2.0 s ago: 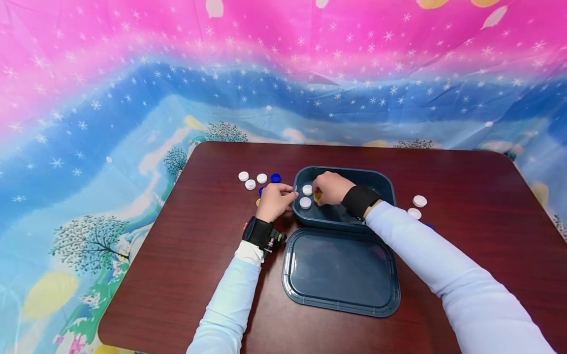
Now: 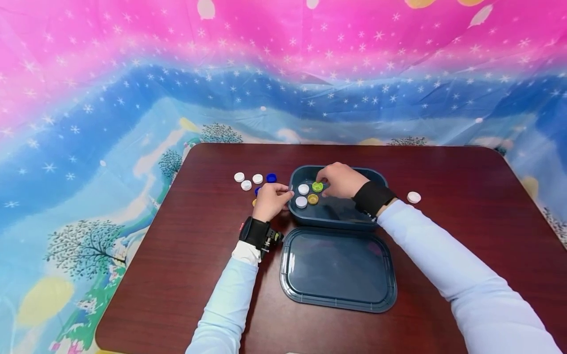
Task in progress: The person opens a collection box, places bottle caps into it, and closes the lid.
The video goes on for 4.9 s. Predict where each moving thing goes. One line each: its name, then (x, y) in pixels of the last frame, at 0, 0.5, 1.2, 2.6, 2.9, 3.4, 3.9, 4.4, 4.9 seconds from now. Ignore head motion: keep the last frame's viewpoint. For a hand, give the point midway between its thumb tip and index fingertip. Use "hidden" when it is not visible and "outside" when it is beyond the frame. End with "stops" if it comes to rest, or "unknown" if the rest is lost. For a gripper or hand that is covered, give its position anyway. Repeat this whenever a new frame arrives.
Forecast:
blue bottle cap: (422, 224) (422, 224) (422, 224) (420, 221) (420, 221) (426, 209) (406, 187) (356, 179) (318, 198)
right hand: (320, 190) (358, 175) (412, 186) (416, 223) (416, 222) (420, 212) (401, 190) (351, 185) (314, 204)

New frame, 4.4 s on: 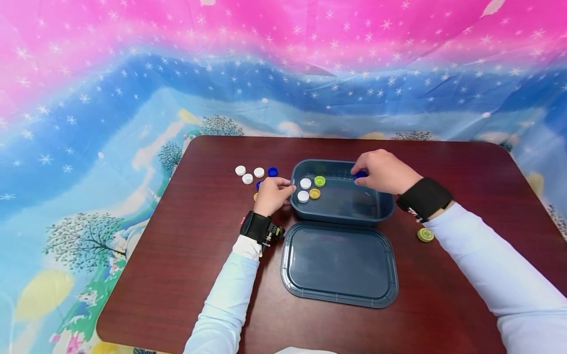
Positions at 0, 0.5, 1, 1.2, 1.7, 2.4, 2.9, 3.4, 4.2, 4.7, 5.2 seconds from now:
blue bottle cap: (361, 175) (321, 194) (306, 204) (305, 205) hidden hidden (308, 208) stops
right hand: (354, 181) (316, 200) (308, 210) (307, 211) (307, 208) (305, 208) (324, 192) (387, 181) (412, 203) (408, 204) (407, 205)

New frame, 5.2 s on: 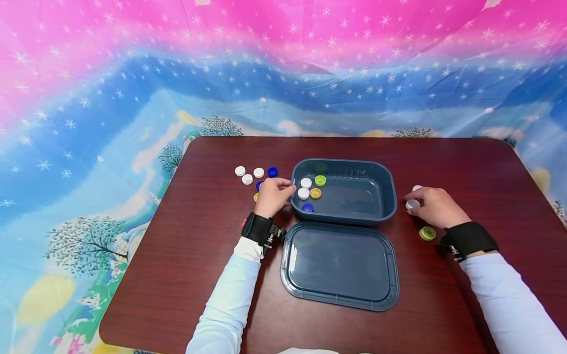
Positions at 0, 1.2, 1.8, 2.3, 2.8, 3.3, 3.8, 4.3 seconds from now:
white bottle cap: (413, 205) (413, 182) (353, 170) (322, 197) hidden hidden hidden (320, 204)
right hand: (408, 204) (409, 181) (347, 174) (319, 201) (320, 207) (316, 207) stops

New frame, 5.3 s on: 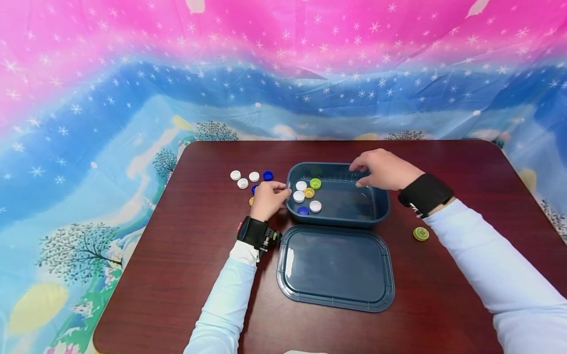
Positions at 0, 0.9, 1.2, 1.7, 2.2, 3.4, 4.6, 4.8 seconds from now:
white bottle cap: (411, 192) (411, 192) (411, 192) (411, 192) (411, 191) (400, 172) (330, 178) (325, 184)
right hand: (355, 180) (408, 184) (409, 188) (405, 192) (407, 191) (396, 171) (326, 182) (322, 189)

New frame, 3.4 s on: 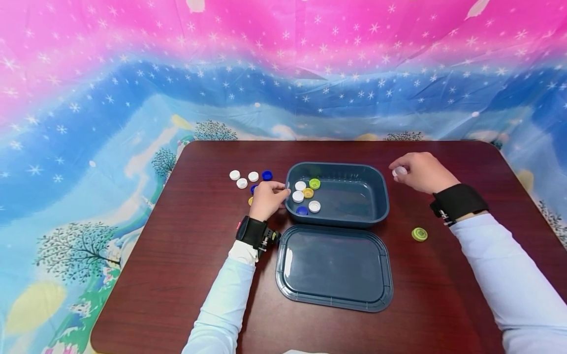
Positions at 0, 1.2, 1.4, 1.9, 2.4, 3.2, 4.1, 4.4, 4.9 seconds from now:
white bottle cap: (400, 172) (330, 178) (325, 184) (317, 192) hidden hidden (320, 193) stops
right hand: (395, 172) (325, 182) (321, 189) (315, 197) (314, 195) (314, 195) (327, 182) (344, 175) (377, 179)

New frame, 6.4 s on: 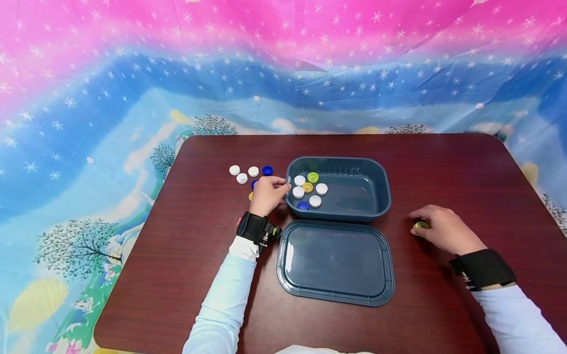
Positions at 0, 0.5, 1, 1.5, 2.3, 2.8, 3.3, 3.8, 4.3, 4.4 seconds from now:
green bottle cap: (421, 226) (420, 226) (419, 220) (409, 190) (361, 168) (333, 170) (327, 177) hidden hidden hidden
right hand: (412, 225) (413, 226) (413, 221) (403, 193) (354, 175) (329, 176) (325, 183) (330, 184) (326, 184) (324, 184)

